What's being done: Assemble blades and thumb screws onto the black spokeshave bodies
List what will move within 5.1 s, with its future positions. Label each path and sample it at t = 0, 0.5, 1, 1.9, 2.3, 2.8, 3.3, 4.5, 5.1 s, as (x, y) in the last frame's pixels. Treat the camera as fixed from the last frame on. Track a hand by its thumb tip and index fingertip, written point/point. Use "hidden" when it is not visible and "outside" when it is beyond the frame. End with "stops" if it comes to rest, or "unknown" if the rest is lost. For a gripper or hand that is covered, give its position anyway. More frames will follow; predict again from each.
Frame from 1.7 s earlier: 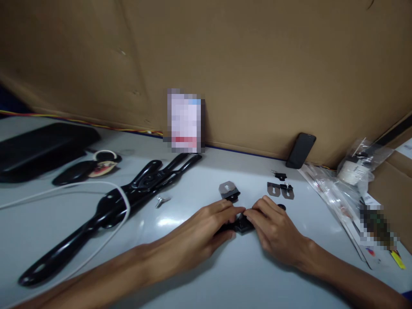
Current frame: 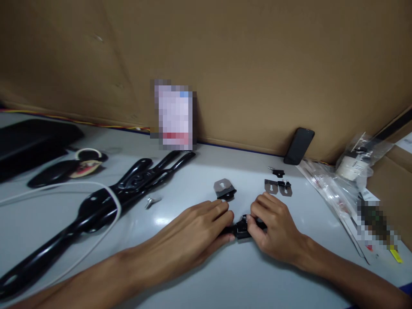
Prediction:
right hand: (250, 212)/(252, 228) (253, 212)/(255, 222) (254, 222)/(234, 221) (244, 214)/(257, 229) (260, 215)/(243, 212) (257, 214)/(256, 218) (247, 218)/(243, 222) (247, 217)/(241, 219) (250, 206)/(257, 229)

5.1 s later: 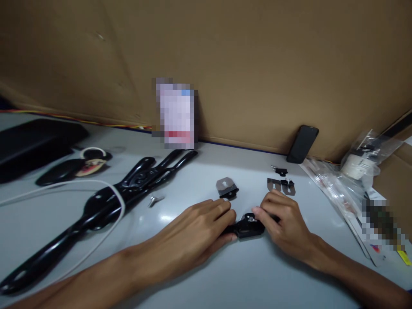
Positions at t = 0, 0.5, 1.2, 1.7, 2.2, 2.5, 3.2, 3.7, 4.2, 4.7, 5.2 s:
right hand: (252, 205)/(260, 229) (246, 218)/(242, 229) (248, 215)/(252, 232) (248, 215)/(253, 222) (251, 210)/(256, 224) (248, 218)/(245, 226) (250, 214)/(251, 227) (257, 209)/(247, 213) (258, 215)/(240, 216) (258, 215)/(241, 216) (263, 213)/(240, 202)

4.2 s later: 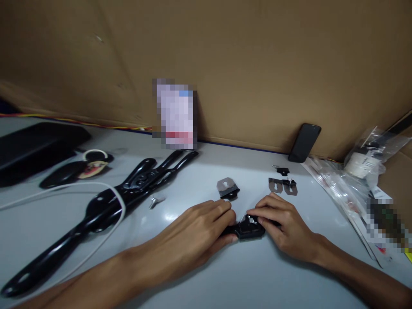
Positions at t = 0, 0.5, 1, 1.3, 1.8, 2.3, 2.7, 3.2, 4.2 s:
left hand: (238, 229)/(231, 232) (237, 228)/(230, 231) (238, 231)/(231, 231) (238, 231)/(230, 232) (236, 230)/(245, 218) stops
right hand: (259, 216)/(241, 217) (259, 216)/(242, 217) (264, 213)/(241, 203) (263, 213)/(245, 199) (263, 211)/(250, 205) (264, 210)/(253, 209) (265, 212)/(261, 223) (266, 214)/(261, 225) (264, 215)/(248, 213)

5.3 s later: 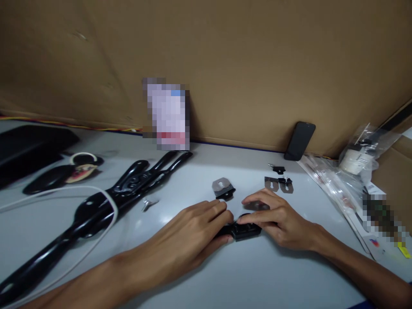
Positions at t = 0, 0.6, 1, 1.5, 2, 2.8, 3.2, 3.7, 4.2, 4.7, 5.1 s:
black spokeshave body: (246, 230) (246, 230) (246, 230) (245, 229) (247, 229) (269, 189) (270, 189) (268, 186) (265, 187) (257, 174) (257, 174)
silver thumb screw: hidden (248, 221) (248, 220) (247, 220) (246, 222) (264, 196) (271, 185) (270, 183) (267, 183) (259, 171) (259, 171)
black spokeshave body: (147, 181) (147, 181) (147, 181) (147, 181) (147, 181) (153, 178) (146, 183) (154, 179) (173, 186) (198, 201) (225, 215)
left hand: (232, 229)/(229, 231) (230, 229)/(226, 232) (230, 229)/(225, 233) (231, 228)/(223, 234) (213, 194)/(226, 186) (188, 174)/(181, 171) (160, 193)/(152, 199) (157, 178)/(161, 185) (176, 189)/(180, 191) (198, 209)/(213, 200) (223, 221)/(238, 194)
right hand: (256, 216)/(235, 225) (250, 221)/(238, 221) (247, 226)/(238, 221) (244, 228)/(239, 220) (253, 242)/(238, 231) (263, 203)/(258, 189) (255, 222)/(246, 219) (254, 217)/(248, 212) (265, 206)/(261, 203) (255, 209)/(247, 195) (264, 213)/(253, 206)

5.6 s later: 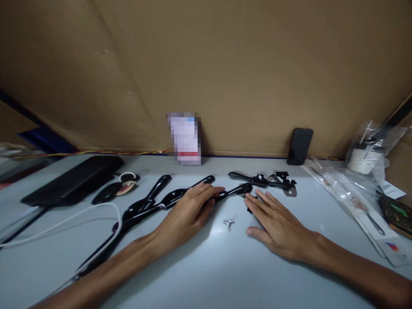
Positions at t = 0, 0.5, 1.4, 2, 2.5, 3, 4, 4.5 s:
black spokeshave body: (216, 197) (221, 200) (244, 247) stops
slotted steel blade: (246, 199) (258, 204) (267, 193) (267, 193) (267, 193) (273, 201) (258, 212) (255, 221)
small black cap plate: (250, 209) (262, 211) (284, 215) (274, 213) (281, 205) hidden hidden hidden
left hand: (213, 197)/(225, 192) (216, 200)/(229, 195) (229, 241)/(243, 238) (236, 247)/(237, 246) (237, 246)/(240, 241) (237, 247)/(240, 244) (237, 248)/(234, 251) (241, 245)/(235, 250)
right hand: (245, 233)/(242, 202) (241, 260)/(238, 215) (290, 215)/(279, 212) (273, 210)/(277, 215) (280, 198)/(271, 193) (279, 207)/(269, 197) (263, 214)/(255, 208) (256, 221)/(260, 211)

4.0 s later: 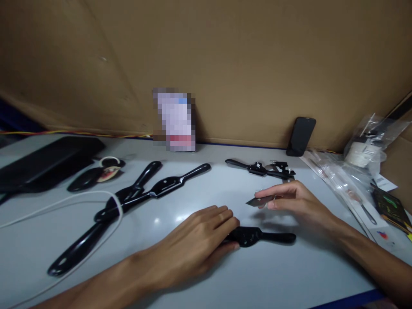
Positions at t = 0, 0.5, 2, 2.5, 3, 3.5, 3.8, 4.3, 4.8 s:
slotted steel blade: (259, 202) (254, 211) (247, 231) (247, 237) (249, 221) (249, 222) hidden hidden hidden
small black cap plate: hidden hidden (274, 203) (247, 230) (247, 233) stops
silver thumb screw: (259, 193) (259, 193) (259, 193) (259, 193) (260, 191) (257, 206) (250, 226) (247, 233) (246, 235)
left hand: (234, 237)/(231, 240) (239, 235)/(233, 239) (237, 236)/(246, 229) (234, 242)/(243, 229) (240, 245)/(246, 215) (237, 240)/(244, 223) (236, 240)/(242, 231) (236, 243)/(243, 229) (238, 244)/(244, 228)
right hand: (264, 204)/(255, 198) (255, 211)/(259, 201) (275, 203)/(275, 204) (247, 230)/(247, 226) (261, 194)/(261, 190) (258, 211)/(259, 211) (253, 225)/(244, 233) (254, 231)/(244, 242) (257, 235)/(245, 247)

